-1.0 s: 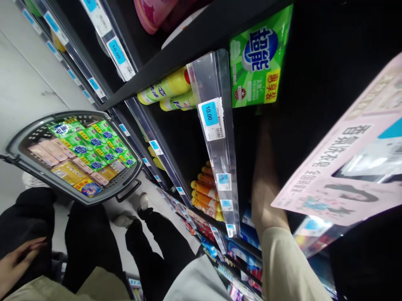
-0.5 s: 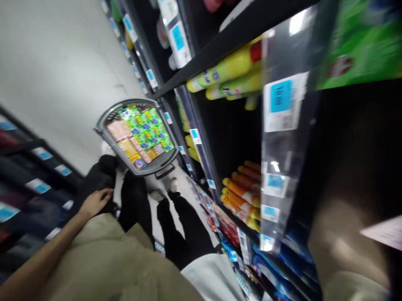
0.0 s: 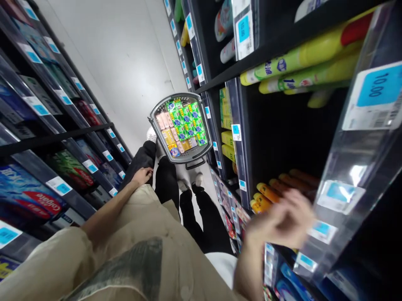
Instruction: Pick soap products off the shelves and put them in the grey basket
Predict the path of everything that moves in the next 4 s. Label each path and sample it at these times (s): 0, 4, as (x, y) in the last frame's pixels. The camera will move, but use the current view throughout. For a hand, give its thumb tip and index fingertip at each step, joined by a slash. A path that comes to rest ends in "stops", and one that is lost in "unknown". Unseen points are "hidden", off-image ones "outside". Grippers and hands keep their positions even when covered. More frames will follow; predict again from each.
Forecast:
green soap pack: (183, 132) (168, 188)
left hand: (151, 174)/(154, 172) (159, 193)/(165, 179)

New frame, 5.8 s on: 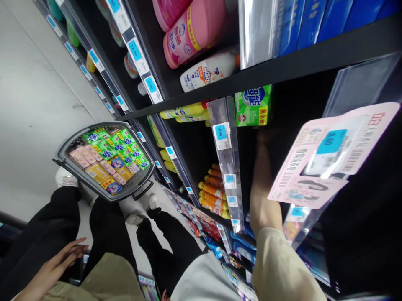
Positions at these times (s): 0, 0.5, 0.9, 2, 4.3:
green soap pack: (126, 158) (126, 158) (132, 167) (112, 193) (173, 208)
left hand: (80, 252)/(83, 243) (63, 247)/(66, 242) (63, 246)/(63, 245) (100, 237)/(89, 214) (192, 266)/(175, 223)

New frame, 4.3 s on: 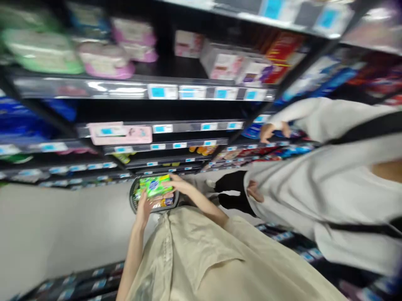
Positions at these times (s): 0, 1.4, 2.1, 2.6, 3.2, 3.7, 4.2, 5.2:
green soap pack: (145, 196) (145, 196) (145, 196) (145, 196) (145, 196) (145, 195) (146, 200) (159, 190)
left hand: (146, 193)/(149, 189) (164, 232)/(164, 234) unknown

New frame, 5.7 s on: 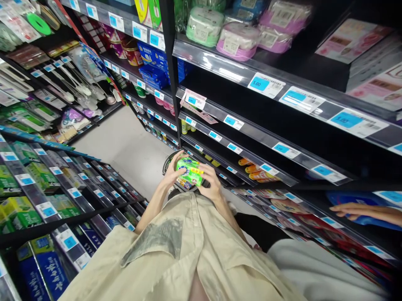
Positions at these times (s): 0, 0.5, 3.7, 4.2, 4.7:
green soap pack: hidden hidden (180, 159) (180, 161) (182, 169)
left hand: (187, 170)/(185, 153) (191, 176)/(189, 151) (188, 162)/(180, 159) (188, 163)/(180, 162) (182, 183)/(187, 164)
right hand: (193, 184)/(198, 176) (190, 185)/(201, 164) (196, 195)/(194, 193) (192, 195)/(192, 199) (188, 167)/(187, 167)

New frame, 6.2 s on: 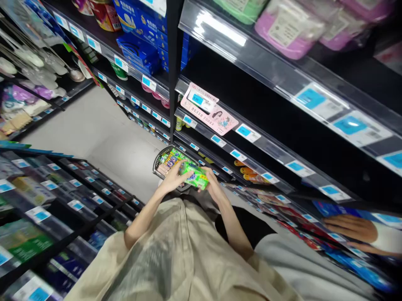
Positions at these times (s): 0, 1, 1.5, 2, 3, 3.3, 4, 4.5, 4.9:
green soap pack: (194, 176) (224, 120) (210, 113) hidden hidden hidden hidden hidden hidden
green soap pack: (164, 159) (164, 159) (164, 159) (164, 159) (165, 159) (165, 166) (170, 175) (167, 177) (165, 176)
left hand: (193, 172)/(188, 162) (194, 166)/(201, 164) (177, 198)/(181, 198) (167, 207)/(168, 206) (165, 205)/(167, 203) (161, 187)/(165, 190) (165, 171)/(170, 171) (161, 174)/(166, 174) (160, 174)/(165, 174)
right hand: (205, 171)/(201, 170) (218, 126)/(231, 115) (207, 115)/(218, 106) (186, 163)/(185, 158) (162, 162)/(168, 155) (163, 167)/(169, 158) (174, 170)/(172, 168) (172, 170)/(172, 176) (170, 171)/(172, 176)

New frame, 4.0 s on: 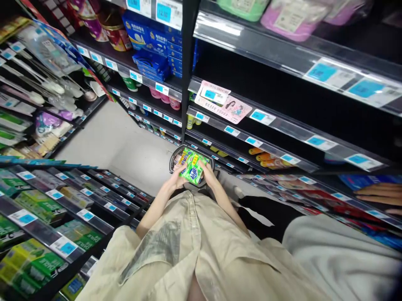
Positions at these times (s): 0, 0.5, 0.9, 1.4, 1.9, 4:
green soap pack: (193, 167) (190, 169) (188, 169) (196, 175) (218, 134) hidden
left hand: (189, 164)/(192, 164) (185, 167)/(189, 167) (185, 167)/(188, 167) (195, 174)/(194, 163) (202, 144)/(203, 138) (217, 114)/(222, 103)
right hand: (198, 160)/(194, 160) (196, 161)/(195, 168) (194, 163)/(195, 168) (198, 178)/(198, 168) (224, 139)/(230, 134) unknown

